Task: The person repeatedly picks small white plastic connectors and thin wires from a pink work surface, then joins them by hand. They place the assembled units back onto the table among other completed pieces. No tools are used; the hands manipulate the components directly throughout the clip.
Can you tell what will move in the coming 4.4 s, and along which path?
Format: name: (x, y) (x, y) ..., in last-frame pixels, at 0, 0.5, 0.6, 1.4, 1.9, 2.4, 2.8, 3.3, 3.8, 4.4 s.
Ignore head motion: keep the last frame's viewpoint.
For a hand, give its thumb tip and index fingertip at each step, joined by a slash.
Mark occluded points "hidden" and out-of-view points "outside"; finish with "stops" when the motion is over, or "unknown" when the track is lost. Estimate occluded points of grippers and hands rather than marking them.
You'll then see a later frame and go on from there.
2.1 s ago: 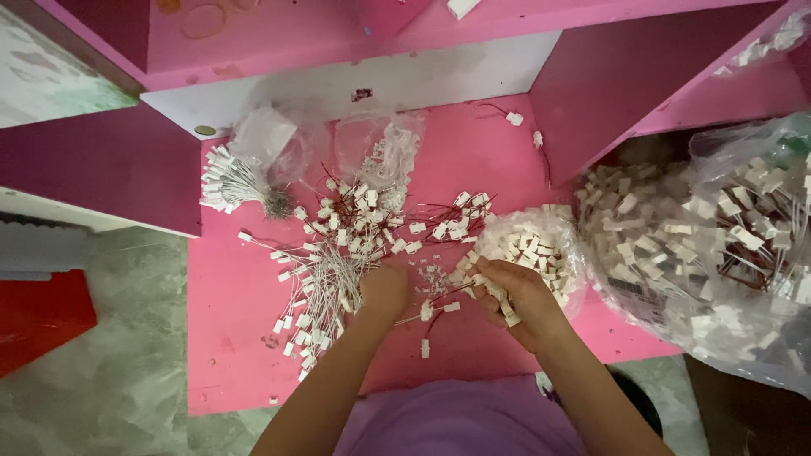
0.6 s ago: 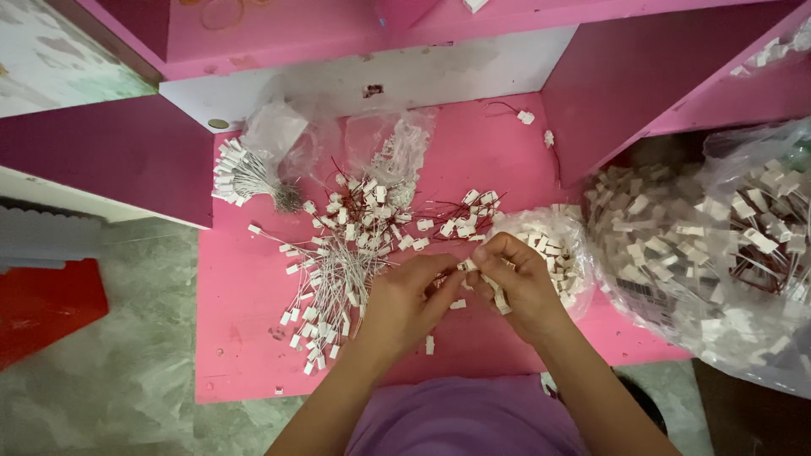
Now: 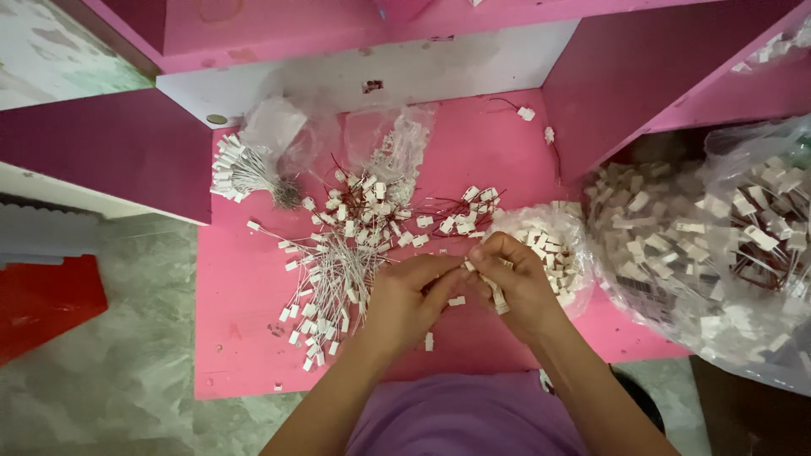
handful of cream plastic connector housings: (497, 296) (506, 289) (503, 289) (429, 322) (438, 318) (450, 317) (450, 340) (453, 295) (458, 289) (461, 288)
white connector with red wires: hidden (418, 288) (428, 296) (390, 373) (399, 356) (412, 365) (427, 390) (405, 348) (399, 345) (412, 338)
white plug with white wires: hidden hidden hidden (384, 297) (393, 282) (396, 270) (381, 296) (372, 337) (356, 363) (355, 371)
left hand: (458, 278)/(461, 261) (331, 274)/(331, 276) (360, 306)/(355, 316) (378, 293)/(379, 305) (383, 293)/(394, 295) (391, 280)/(402, 280) (360, 265)/(372, 264) (394, 287)/(403, 287) (402, 292)/(414, 300) (413, 306)/(415, 322)
right hand: (478, 252)/(482, 265) (486, 246)/(475, 256) (486, 242)/(477, 260) (395, 310)/(391, 314) (406, 297)/(406, 305) (413, 295)/(406, 301) (401, 330)/(422, 341) (421, 257)/(414, 275) (419, 270)/(418, 280) (425, 262)/(424, 279)

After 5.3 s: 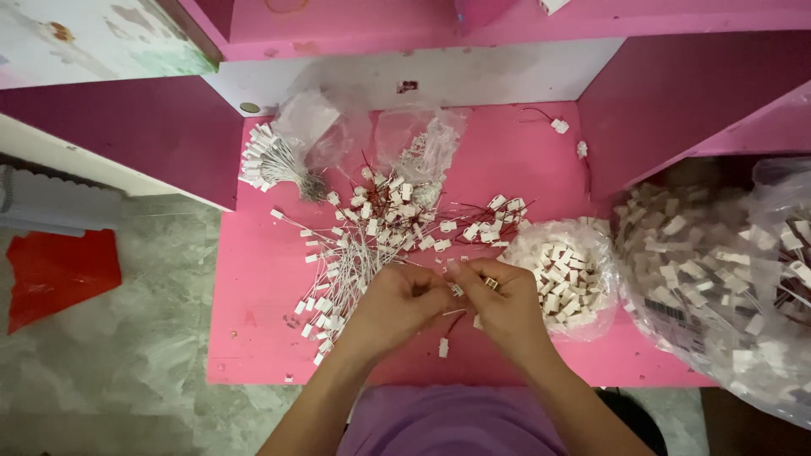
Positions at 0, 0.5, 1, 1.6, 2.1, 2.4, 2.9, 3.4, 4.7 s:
handful of cream plastic connector housings: (487, 298) (487, 297) (484, 301) (523, 316) (509, 316) (508, 314) (524, 308) (537, 299) (511, 316)
white connector with red wires: hidden hidden hidden (472, 314) (441, 330) (446, 322) (447, 308) (449, 292) hidden
white plug with white wires: hidden hidden hidden (460, 307) (455, 310) (426, 335) (428, 316) (431, 294) hidden
left hand: (447, 298)/(444, 313) (451, 293)/(447, 314) (454, 298)/(443, 303) (436, 291)/(431, 286) (468, 279)/(467, 270) (468, 285)/(469, 265) (476, 285)/(476, 259) (414, 254)/(427, 253) (474, 294)/(476, 273)
right hand: (456, 268)/(448, 278) (456, 275)/(450, 287) (454, 277)/(450, 296) (501, 273)/(492, 292) (484, 275)/(472, 284) (482, 276)/(473, 280) (502, 259)/(495, 264) (520, 255)/(518, 260) (491, 268)/(495, 281)

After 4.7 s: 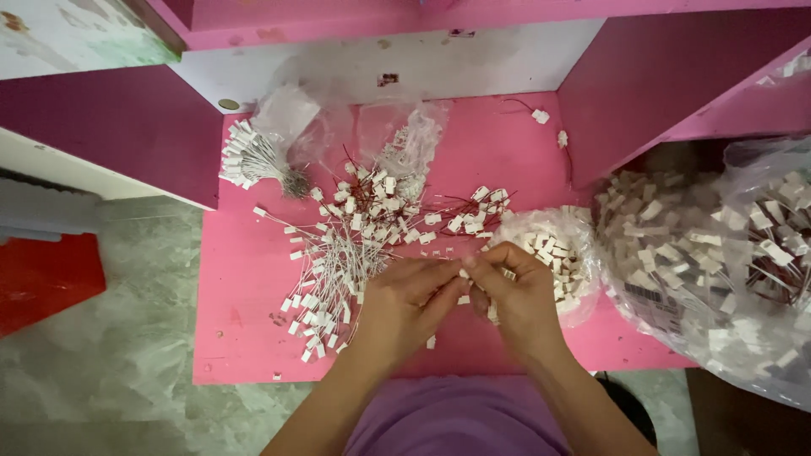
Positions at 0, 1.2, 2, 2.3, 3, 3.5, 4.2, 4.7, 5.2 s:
handful of cream plastic connector housings: (494, 307) (500, 299) (493, 318) (513, 290) (504, 290) (505, 299) (504, 319) (507, 311) (503, 308)
white connector with red wires: hidden (458, 231) (452, 280) (442, 291) (416, 321) (410, 337) (416, 337) (416, 346) (420, 352)
left hand: (457, 287)/(458, 265) (472, 243)/(447, 241) (439, 223)/(451, 220) (471, 260)/(471, 254) (455, 275)/(454, 281) (445, 286)/(443, 293) (445, 286)/(445, 294) (449, 296)/(446, 305) (443, 287)/(441, 300)
right hand: (473, 260)/(478, 273) (486, 259)/(475, 261) (461, 273)/(465, 296) (487, 241)/(477, 248) (500, 235)/(468, 233) (495, 255)/(466, 244) (468, 285)/(464, 288) (493, 263)/(480, 257) (488, 263)/(474, 252)

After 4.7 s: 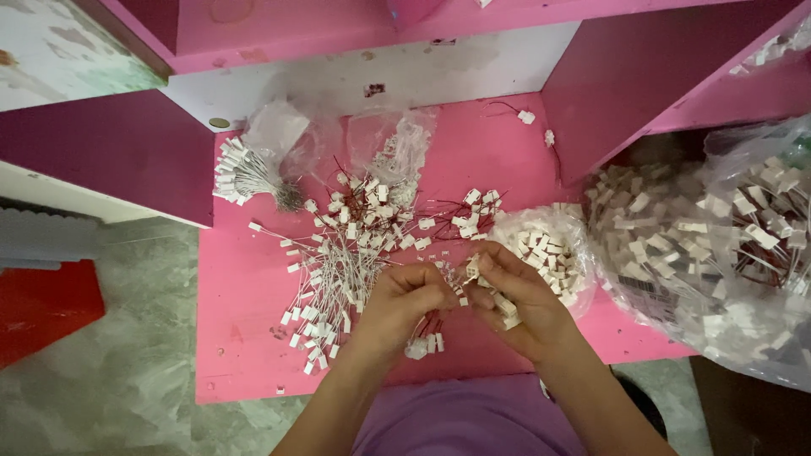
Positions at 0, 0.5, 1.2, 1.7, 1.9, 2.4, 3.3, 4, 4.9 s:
white connector with red wires: (417, 347) (421, 352) (416, 350) (427, 335) (431, 329) (439, 318) (437, 315) hidden hidden
left hand: (446, 296)/(444, 306) (440, 288)/(438, 301) (440, 286)/(443, 295) (442, 287)/(448, 292) (443, 287)/(445, 297) (430, 282)/(433, 276) (420, 278)/(426, 271) (455, 286)/(455, 274) (453, 290)/(453, 278)
right hand: (488, 261)/(475, 256) (483, 262)/(468, 252) (474, 267)/(462, 264) (469, 271)/(461, 273) (463, 272)/(454, 273) (495, 278)/(487, 276) (488, 282)/(482, 285) (471, 279)/(463, 284) (471, 276)/(470, 279)

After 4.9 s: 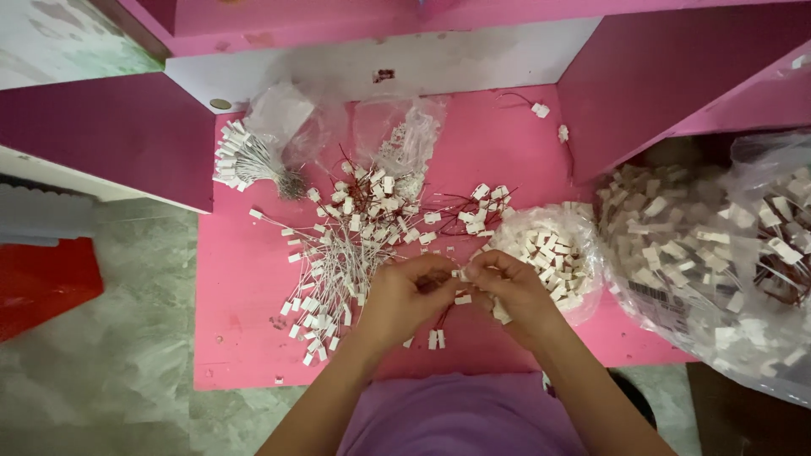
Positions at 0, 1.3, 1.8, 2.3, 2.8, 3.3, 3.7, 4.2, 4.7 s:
handful of cream plastic connector housings: (499, 308) (498, 316) (502, 315) (485, 313) (438, 325) (460, 341) (494, 305) (498, 302) (501, 296)
white connector with red wires: hidden hidden (406, 316) (420, 337) (378, 362) (403, 378) (408, 339) (414, 330) (417, 334)
white plug with white wires: (272, 222) (272, 222) (267, 224) (305, 246) (371, 285) (382, 275) (383, 346) (379, 347) (360, 379)
left hand: (456, 285)/(455, 271) (455, 298)/(458, 277) (284, 235)/(285, 233) (268, 247)/(266, 247) (369, 256)/(378, 252) (370, 227)/(380, 226) (434, 287)/(441, 293) (434, 289)/(438, 298) (435, 304)/(432, 317)
right hand: (473, 270)/(472, 273) (470, 281)/(474, 284) (477, 283)/(470, 286) (459, 274)/(452, 286) (393, 298)/(392, 308) (412, 324)/(410, 328) (461, 262)/(448, 262) (462, 266)/(450, 267) (474, 249)/(465, 261)

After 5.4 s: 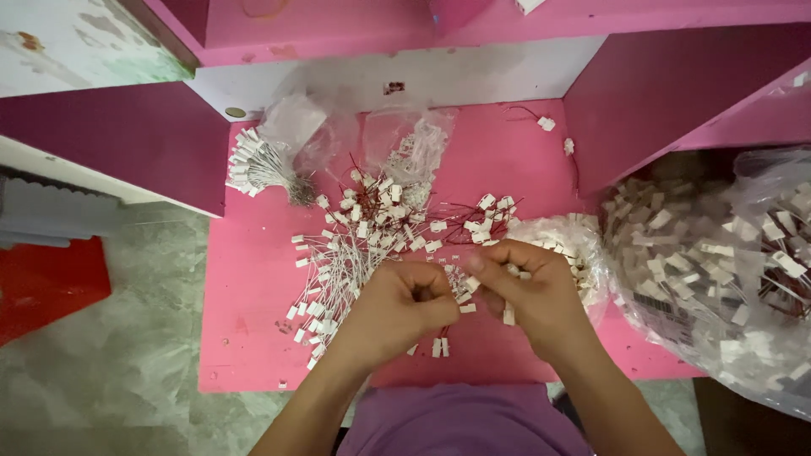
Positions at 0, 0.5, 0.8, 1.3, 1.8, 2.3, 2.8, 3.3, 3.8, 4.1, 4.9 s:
handful of cream plastic connector housings: (509, 304) (511, 306) (512, 306) (510, 306) (509, 304) (505, 304) (508, 306) (510, 309) (527, 305) (542, 314) (532, 325)
white plug with white wires: (378, 374) (378, 370) (385, 365) (387, 373) (381, 373) (386, 363) (426, 326) (417, 349) hidden hidden (473, 316)
left hand: (449, 311)/(443, 319) (446, 308)/(442, 320) (448, 306)/(443, 320) (444, 305)/(437, 320) (446, 302)/(441, 320) (448, 306)/(449, 317) (443, 297)/(450, 308) (451, 305)/(455, 306) (489, 302)/(483, 307) (510, 306)/(502, 284) (497, 309)/(498, 296)
right hand: (475, 262)/(476, 278) (482, 257)/(478, 275) (487, 255)/(481, 270) (484, 258)/(481, 272) (476, 263)/(476, 277) (469, 268)/(467, 277) (474, 268)/(472, 279) (475, 275)/(476, 290) (495, 282)/(496, 294) (509, 276)/(507, 293) (506, 273)/(497, 292)

